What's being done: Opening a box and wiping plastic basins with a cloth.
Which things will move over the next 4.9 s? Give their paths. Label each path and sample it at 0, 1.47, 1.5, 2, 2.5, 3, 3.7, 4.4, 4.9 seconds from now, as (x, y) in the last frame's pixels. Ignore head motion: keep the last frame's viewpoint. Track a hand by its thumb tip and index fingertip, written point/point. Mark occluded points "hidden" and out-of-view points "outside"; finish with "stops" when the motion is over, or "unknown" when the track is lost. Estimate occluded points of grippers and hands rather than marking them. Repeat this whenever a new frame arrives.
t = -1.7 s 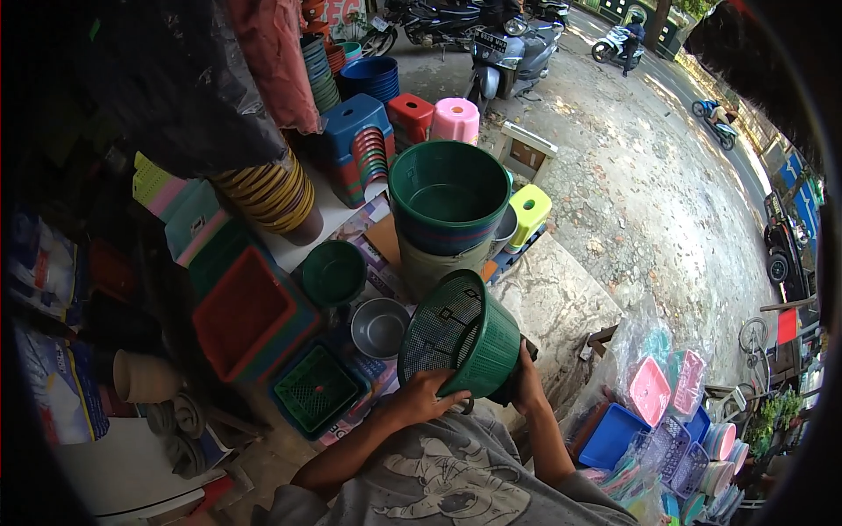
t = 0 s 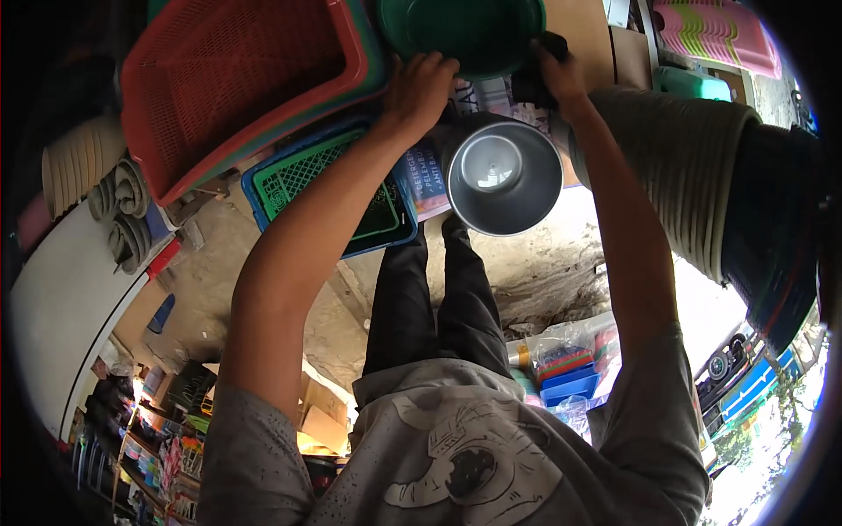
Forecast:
green plastic colander basket: (805, 243) (767, 253) (769, 252) (789, 229) hidden hidden (680, 446) (649, 428) (629, 395)
dark gray wiping cloth: (542, 63) (771, 302) (772, 301) (778, 283) (787, 380) (725, 424) (614, 428) (620, 487) (562, 498)
right hand: (528, 45)/(533, 49) (804, 286)/(797, 268) (802, 282)/(795, 266) (804, 274)/(795, 259) (799, 395)/(806, 368) (701, 423)/(734, 416) (587, 454)/(616, 411) (577, 520)/(640, 463) (523, 505)/(602, 488)

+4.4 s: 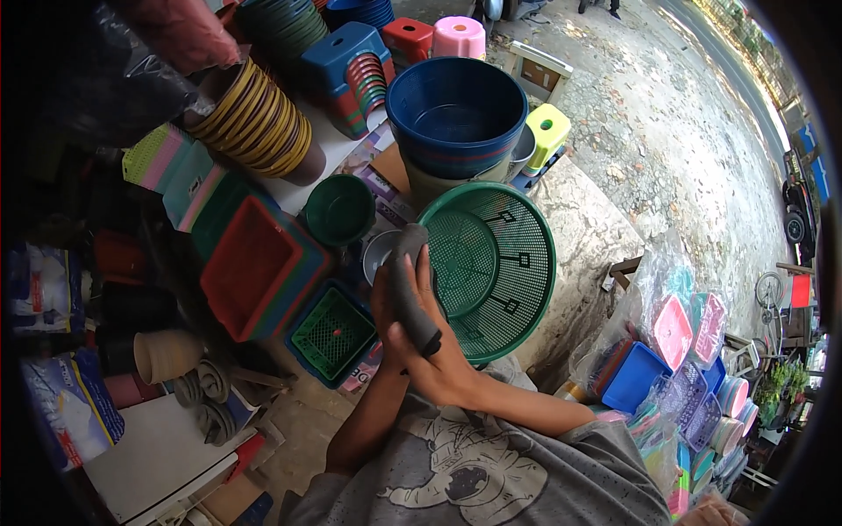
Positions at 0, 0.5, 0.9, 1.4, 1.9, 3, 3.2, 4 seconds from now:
green plastic colander basket: (480, 271) (437, 269) (405, 296) (415, 283) (378, 297) (391, 283) (368, 269) (395, 309)
dark gray wiping cloth: (410, 287) (354, 298) (441, 201) (369, 285) (389, 279) (394, 315) (386, 334) (375, 264)
left hand: (405, 282)/(412, 263) (367, 302)/(361, 277) (340, 308)/(348, 296) (343, 309)/(353, 305) (345, 326)/(345, 343) (338, 320)/(344, 332) (298, 300)/(311, 299) (372, 306)/(371, 310)
right hand: (399, 323)/(405, 266) (362, 331)/(349, 272) (428, 232)/(425, 181) (381, 294)/(362, 249) (397, 293)/(381, 258) (389, 359)/(372, 323) (396, 367)/(371, 334) (411, 294)/(367, 265)

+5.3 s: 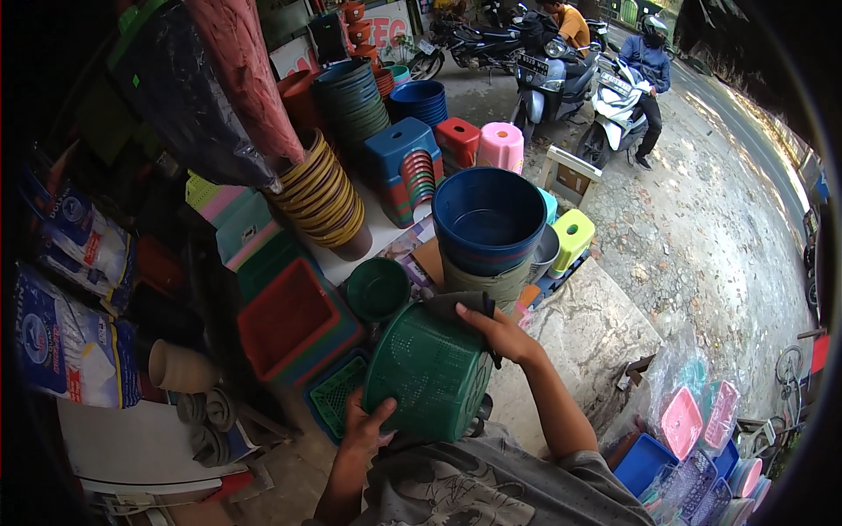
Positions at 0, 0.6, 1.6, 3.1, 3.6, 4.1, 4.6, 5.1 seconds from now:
green plastic colander basket: (428, 371) (407, 342) (376, 342) (378, 286) stops
dark gray wiping cloth: (466, 313) (435, 367) (443, 369) (411, 315) (541, 232) (534, 234) stops
left hand: (386, 398)/(393, 382) (382, 372)/(401, 359) (409, 382)/(402, 370) (397, 301)/(395, 292) (442, 193)/(434, 188) (431, 218)/(415, 210) (430, 223)/(416, 226) (430, 221)/(413, 226)
right hand: (458, 308)/(452, 300) (419, 405)/(404, 368) (426, 347)/(435, 353) (408, 305)/(416, 301) (541, 215)/(547, 210) (522, 221)/(547, 214) (523, 225)/(542, 224) (517, 227)/(535, 224)

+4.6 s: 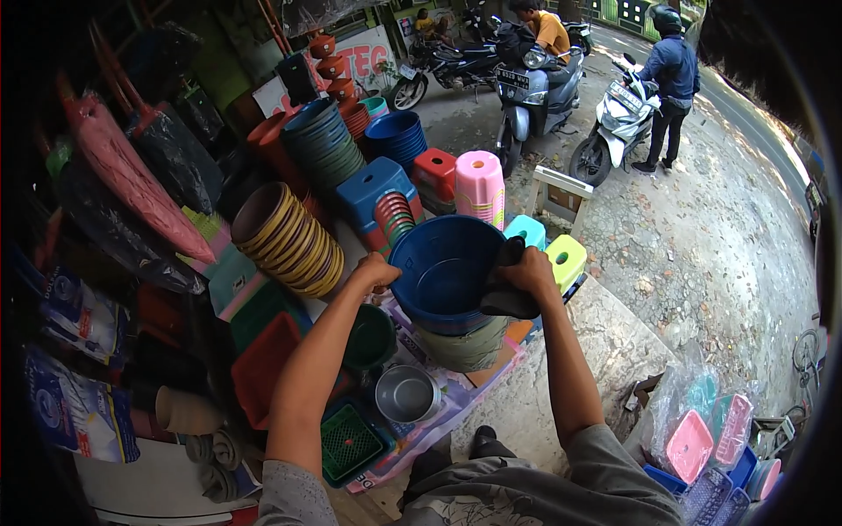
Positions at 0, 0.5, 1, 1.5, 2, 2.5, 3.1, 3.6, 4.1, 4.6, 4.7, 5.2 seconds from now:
blue plastic colander basket: (450, 267) (447, 266) (453, 238) (528, 329) (539, 388) (547, 421) (524, 430) (510, 439) (496, 415) (506, 423) (507, 422) (494, 415)
dark gray wiping cloth: (509, 280) (507, 283) (528, 271) (628, 351) (532, 422) (527, 394) (517, 392) (522, 386) (496, 427) (492, 427) (471, 431) (472, 426)
left hand: (400, 275)/(387, 280) (399, 274)/(382, 281) (384, 225)/(381, 219) (431, 305)/(454, 290) (479, 375)/(486, 380) (493, 421)/(504, 400) (470, 418)/(480, 407) (472, 427)/(463, 425) (461, 438)/(446, 441) (464, 422)/(460, 427) (457, 415)/(456, 422) (447, 413)/(451, 419)
right hand: (497, 271)/(521, 265) (490, 274)/(513, 266) (520, 260)/(545, 244) (641, 348)/(646, 337) (518, 448)/(525, 413) (497, 415)/(509, 391) (488, 409)/(520, 374) (501, 400)/(529, 367) (489, 434)/(501, 399) (483, 435)/(488, 401) (465, 445)/(476, 406) (474, 421)/(460, 414)

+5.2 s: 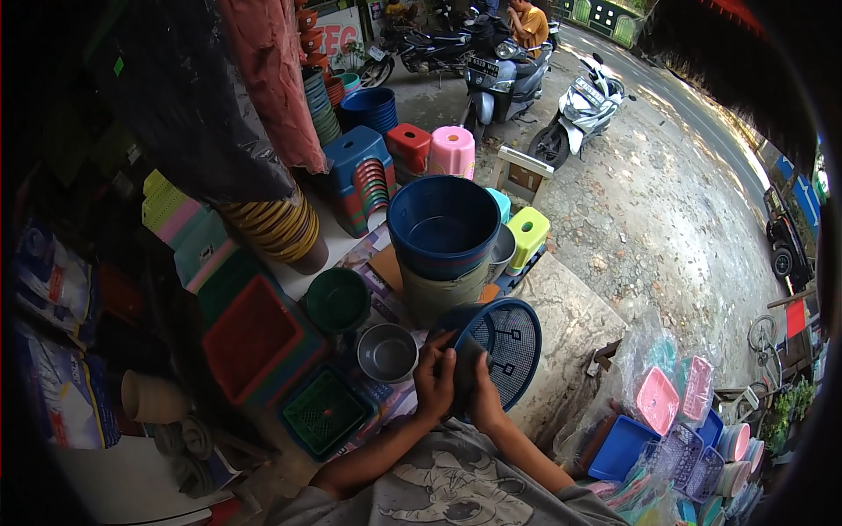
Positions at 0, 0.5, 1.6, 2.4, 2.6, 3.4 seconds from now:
blue plastic colander basket: (489, 352) (485, 360) (517, 350) (517, 341) (510, 334) (516, 365)
dark gray wiping cloth: (467, 368) hidden (520, 414) (560, 375) (530, 366) (541, 332)
left hand: (447, 352)/(450, 360) (466, 373)/(456, 381) (465, 343)/(480, 340) (486, 333)/(511, 333) (485, 347)/(509, 351) (517, 395)/(512, 393)
right hand: (472, 359)/(451, 360) (459, 368)/(474, 338) (553, 384)/(535, 370) (548, 382)/(552, 365) (502, 392)/(516, 362) (534, 337)/(535, 322)

